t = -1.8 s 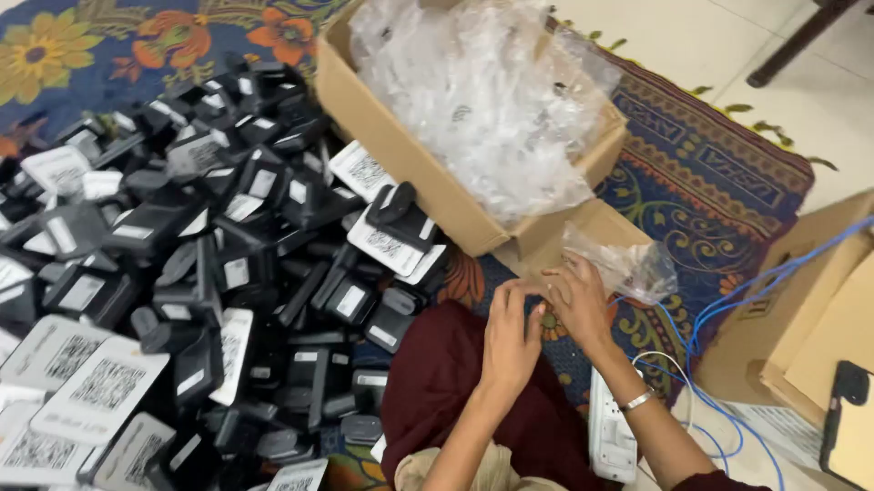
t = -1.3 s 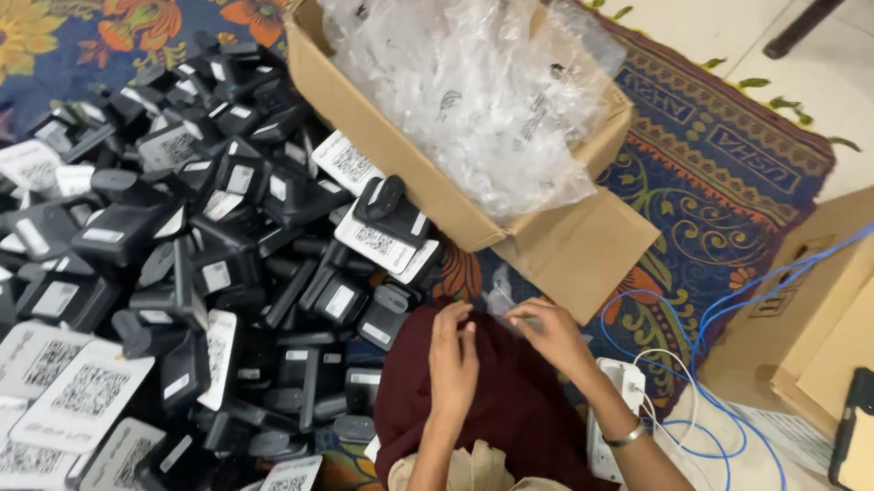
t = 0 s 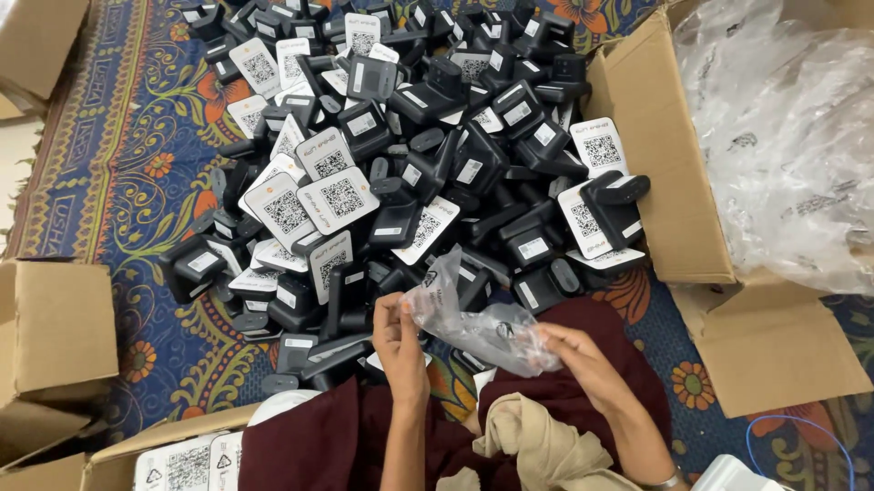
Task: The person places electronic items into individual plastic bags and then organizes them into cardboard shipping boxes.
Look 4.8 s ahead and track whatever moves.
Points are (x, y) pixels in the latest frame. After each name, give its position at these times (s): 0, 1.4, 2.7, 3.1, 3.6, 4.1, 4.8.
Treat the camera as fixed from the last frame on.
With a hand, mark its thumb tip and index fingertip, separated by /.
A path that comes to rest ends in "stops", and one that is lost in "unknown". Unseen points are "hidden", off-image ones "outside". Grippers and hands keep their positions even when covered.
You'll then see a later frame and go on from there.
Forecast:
clear plastic bag: (475, 325) (498, 364) (401, 308) (391, 331) (418, 334) (442, 328) (421, 317)
black device with white QR code face: hidden hidden (477, 324) (467, 311) (479, 309) (571, 342) (488, 329)
left hand: (406, 305)/(411, 301) (433, 303)/(427, 303) (371, 331)/(379, 318) (351, 339)/(357, 321) (389, 339)/(391, 316) (420, 336)/(420, 298) (432, 348)/(429, 293)
right hand: (546, 334)/(523, 331) (523, 377)/(494, 290) (496, 322)/(497, 308) (464, 275)/(477, 266) (488, 300)/(498, 273) (589, 298)/(566, 294) (537, 327)/(522, 314)

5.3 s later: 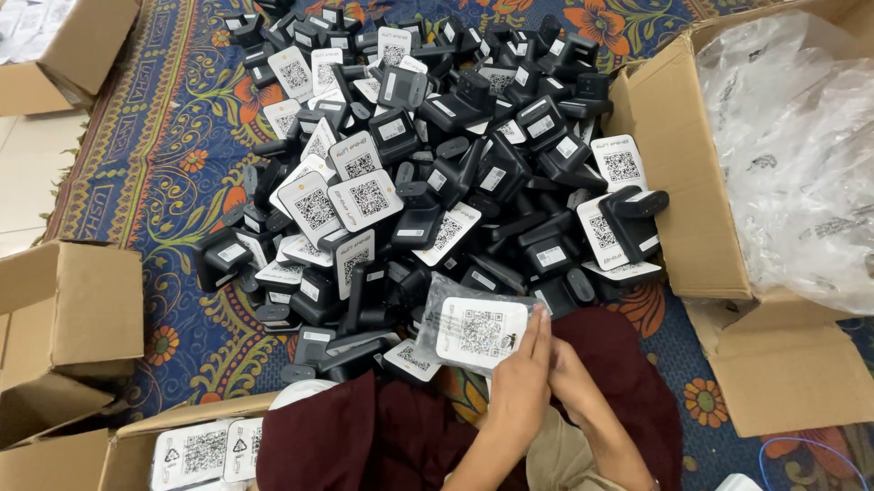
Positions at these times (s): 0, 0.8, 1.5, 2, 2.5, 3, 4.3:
clear plastic bag: (474, 327) (523, 315) (534, 314) (539, 308) (524, 314) (531, 338) (174, 471)
black device with white QR code face: (481, 331) (524, 320) (536, 328) (535, 323) (524, 331) (532, 342) (174, 474)
left hand: (532, 370)/(540, 311) (550, 355)/(541, 291) (514, 322)/(539, 295) (506, 260)/(505, 239) (513, 290)/(517, 286) (538, 325)/(539, 298) outside/(163, 489)
right hand: (526, 359)/(519, 342) (547, 313)/(544, 290) (566, 340)/(546, 313) (625, 274)/(627, 267) (553, 309)/(555, 299) (527, 317)/(528, 312) (170, 454)/(143, 426)

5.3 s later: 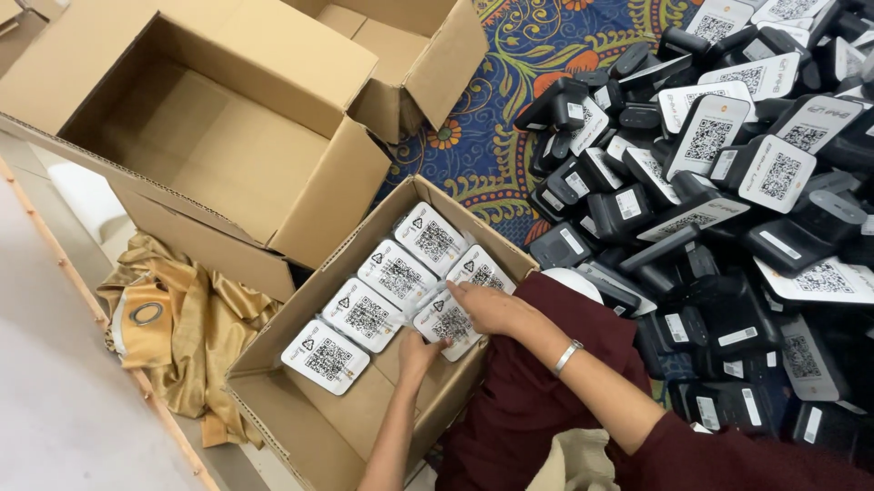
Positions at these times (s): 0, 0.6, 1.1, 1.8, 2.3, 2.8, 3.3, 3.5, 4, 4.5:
clear plastic bag: (447, 319) (442, 320) (497, 333) stops
black device with white QR code face: (448, 322) (442, 320) (497, 333) stops
left hand: (450, 343)/(438, 335) (447, 342)/(435, 329) (496, 292)/(486, 292) outside outside outside outside/(862, 390) (855, 350)/(839, 352) (834, 348)/(821, 353) (828, 351)/(818, 354)
right hand: (478, 314)/(448, 281) (473, 328)/(443, 308) (573, 314)/(561, 301) outside outside outside outside outside outside outside

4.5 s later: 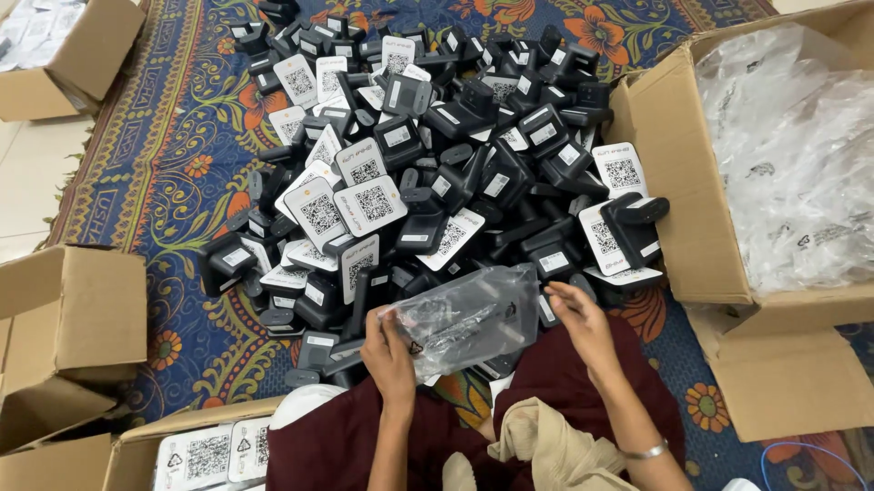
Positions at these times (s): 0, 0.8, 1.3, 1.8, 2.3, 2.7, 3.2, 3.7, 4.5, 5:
clear plastic bag: (467, 322) (546, 361) (533, 380) (477, 331) (432, 323) (413, 327) (411, 325) (409, 327) (410, 319) (428, 317)
black device with white QR code face: hidden hidden hidden hidden hidden (487, 358) (484, 367) (479, 375) (473, 403) (564, 331)
left hand: (387, 312)/(396, 313) (466, 308)/(471, 314) (461, 315)/(447, 331) (419, 289)/(387, 276) (446, 327)/(451, 317) (426, 333)/(432, 321) (424, 337)/(428, 326) (419, 339)/(423, 325) (423, 344)/(425, 317) (433, 331)/(444, 293)
right hand: (554, 299)/(549, 285) (586, 370)/(522, 344) (520, 373)/(485, 327) (545, 374)/(536, 292) (518, 329)/(508, 314) (490, 345)/(491, 305) (503, 375)/(480, 330) (497, 376)/(482, 339) (487, 391)/(490, 354) (604, 341)/(577, 323)

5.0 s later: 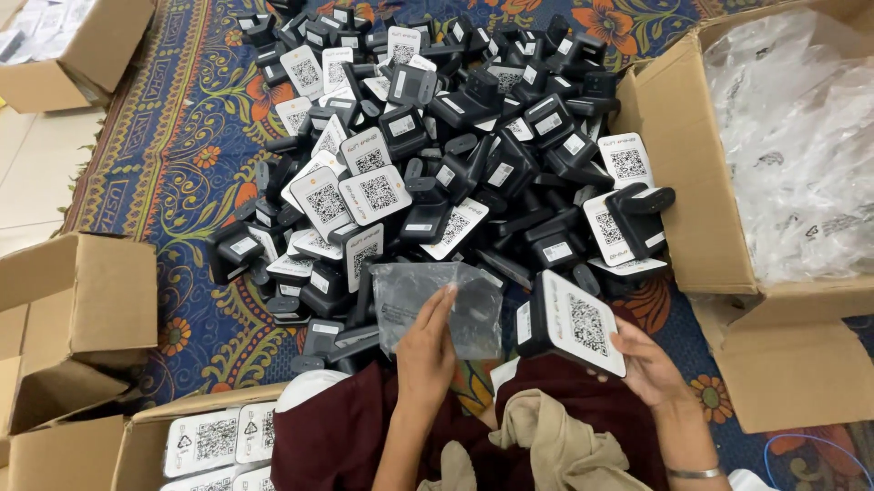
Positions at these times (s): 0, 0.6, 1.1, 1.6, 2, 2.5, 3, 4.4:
clear plastic bag: (437, 310) (475, 314) (519, 329) (494, 335) (483, 337) (484, 328) (486, 325) (499, 358)
black device with white QR code face: (574, 325) (544, 336) (503, 328) (491, 356) (480, 356) (479, 351) (480, 352) (496, 366)
left hand: (442, 323)/(453, 285) (493, 346)/(517, 295) (556, 384)/(585, 325) (471, 353)/(463, 304) (442, 340)/(466, 309) (434, 285)/(437, 281) (464, 322)/(459, 308) (509, 356)/(498, 335)
right hand: (614, 335)/(586, 317) (581, 338)/(569, 315) (531, 346)/(535, 337) (495, 335)/(478, 326) (526, 342)/(495, 329) (541, 298)/(542, 292) (505, 332)/(501, 316) (505, 328)/(506, 331)

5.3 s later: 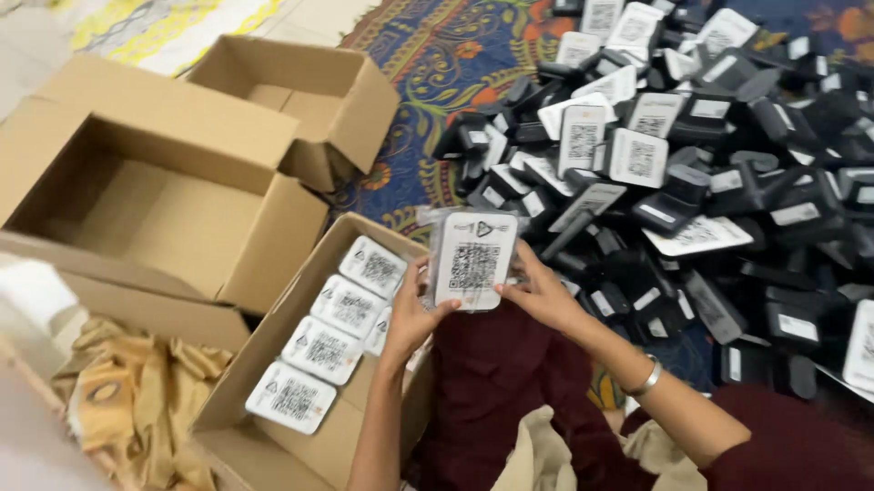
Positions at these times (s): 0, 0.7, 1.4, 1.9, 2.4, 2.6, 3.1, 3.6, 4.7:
clear plastic bag: (471, 259) (322, 370) (338, 334) (341, 326) (341, 326) hidden hidden hidden hidden
black device with white QR code face: (472, 262) (322, 371) (338, 334) (341, 326) (341, 326) hidden hidden hidden hidden
clear plastic bag: hidden hidden hidden hidden hidden hidden outside outside (633, 303)
left hand: (457, 303)/(431, 259) (350, 396)/(344, 378) (360, 355)/(336, 339) (366, 355)/(363, 357) (518, 243)/(509, 232) (769, 306)/(771, 289) outside outside (586, 217)/(594, 224)
right hand: (497, 287)/(505, 235) (325, 385)/(308, 340) (374, 331)/(370, 337) (383, 307)/(365, 294) (655, 323)/(644, 300) (823, 386)/(826, 362) outside outside (660, 352)/(668, 325)

